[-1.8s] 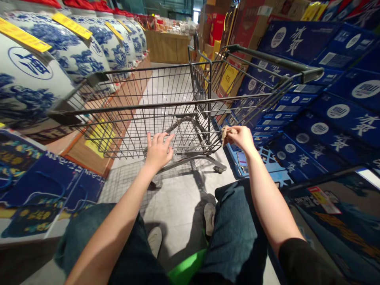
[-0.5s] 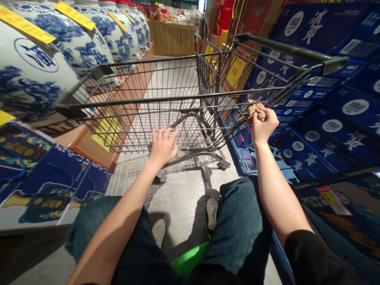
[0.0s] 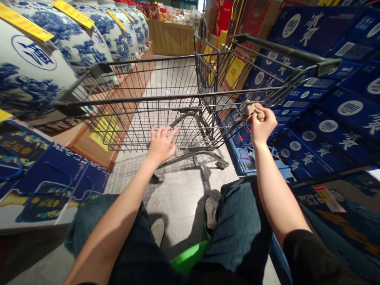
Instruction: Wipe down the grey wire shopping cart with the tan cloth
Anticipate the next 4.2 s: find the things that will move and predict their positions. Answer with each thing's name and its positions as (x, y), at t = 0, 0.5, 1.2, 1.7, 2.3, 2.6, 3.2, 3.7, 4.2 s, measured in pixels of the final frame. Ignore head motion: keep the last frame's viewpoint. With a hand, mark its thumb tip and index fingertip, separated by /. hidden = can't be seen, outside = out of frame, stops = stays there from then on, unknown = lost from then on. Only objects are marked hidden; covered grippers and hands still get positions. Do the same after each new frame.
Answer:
grey wire shopping cart: (189, 105) (186, 104) (183, 103) (182, 105) (183, 106) stops
tan cloth: (252, 111) (262, 107) (231, 124) (234, 122) (266, 101) (255, 107) (278, 87) (265, 96) (228, 121)
left hand: (173, 144)/(177, 130) (168, 144)/(174, 130) (165, 145)/(170, 129) stops
right hand: (251, 117)/(249, 112) (265, 110)/(264, 105) (237, 125)/(233, 119) (241, 123)/(237, 119) (270, 106)/(266, 100) (261, 108)/(258, 103) (284, 87)/(283, 79) (259, 103)/(262, 96) (228, 126)/(227, 120)

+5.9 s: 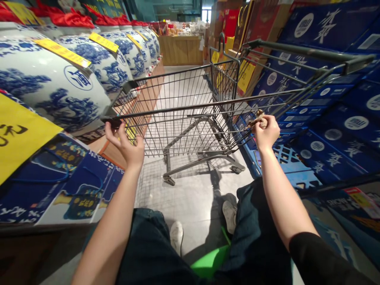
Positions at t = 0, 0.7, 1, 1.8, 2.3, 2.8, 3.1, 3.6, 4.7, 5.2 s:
tan cloth: (258, 120) (253, 120) (231, 118) (261, 116) (268, 115) (252, 122) (243, 125) (244, 124) (253, 122) (245, 124)
right hand: (259, 124)/(261, 119) (247, 120)/(251, 118) (233, 127)/(231, 124) (257, 121)/(260, 117) (262, 121)/(267, 116) unknown

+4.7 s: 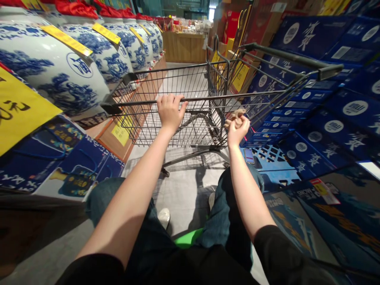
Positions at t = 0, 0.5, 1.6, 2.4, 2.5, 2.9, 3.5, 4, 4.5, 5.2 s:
tan cloth: (237, 118) (230, 119) (243, 122) (217, 114) (212, 115) (251, 113) (234, 107) (266, 111) (229, 112) (240, 113)
right hand: (233, 124)/(237, 119) (229, 126)/(231, 121) (241, 125)/(244, 120) (223, 121)/(223, 114) (215, 124)/(213, 117) (241, 120)/(250, 108) (225, 120)/(225, 108) (259, 120)/(266, 106) (237, 118)/(235, 109) (234, 126)/(236, 116)

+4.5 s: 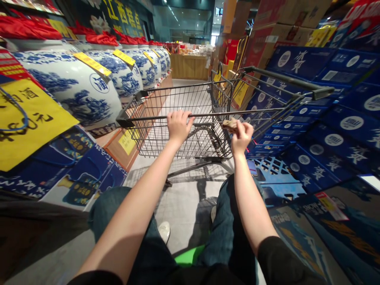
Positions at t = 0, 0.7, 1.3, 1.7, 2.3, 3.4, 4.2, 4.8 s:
tan cloth: (232, 125) (242, 126) (235, 133) (248, 141) (249, 142) (239, 142) (254, 137) (230, 141)
right hand: (239, 130)/(237, 122) (236, 137)/(238, 128) (234, 143)/(236, 138) (244, 144)/(246, 140) (240, 145)/(243, 139) (245, 147)/(243, 143) (252, 141)/(263, 134) (230, 143)/(229, 140)

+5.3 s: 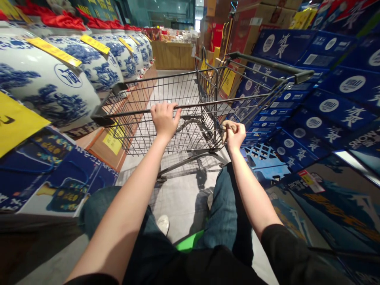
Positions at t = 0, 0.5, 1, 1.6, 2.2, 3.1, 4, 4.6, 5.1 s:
tan cloth: (229, 127) (216, 136) (207, 137) (207, 131) (195, 137) (227, 134) (208, 139) (212, 139) (200, 143)
right hand: (226, 131)/(225, 128) (219, 135)/(221, 134) (210, 138)/(211, 136) (209, 135)/(208, 135) (198, 139)/(198, 141) (230, 123)/(235, 121) (205, 138)/(211, 141) (218, 139)/(222, 143) (197, 147)/(200, 146)

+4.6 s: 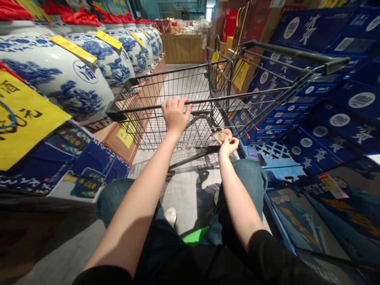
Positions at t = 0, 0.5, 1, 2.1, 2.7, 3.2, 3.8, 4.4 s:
tan cloth: (222, 136) (210, 139) (225, 144) (219, 139) (227, 134) (225, 137) (222, 142) (234, 132)
right hand: (228, 136)/(232, 141) (206, 143)/(209, 143) (222, 140)/(227, 144) (213, 134)/(216, 132) (225, 137)/(230, 139) (228, 138)/(231, 138) (226, 140)/(229, 141) (236, 134)/(239, 134)

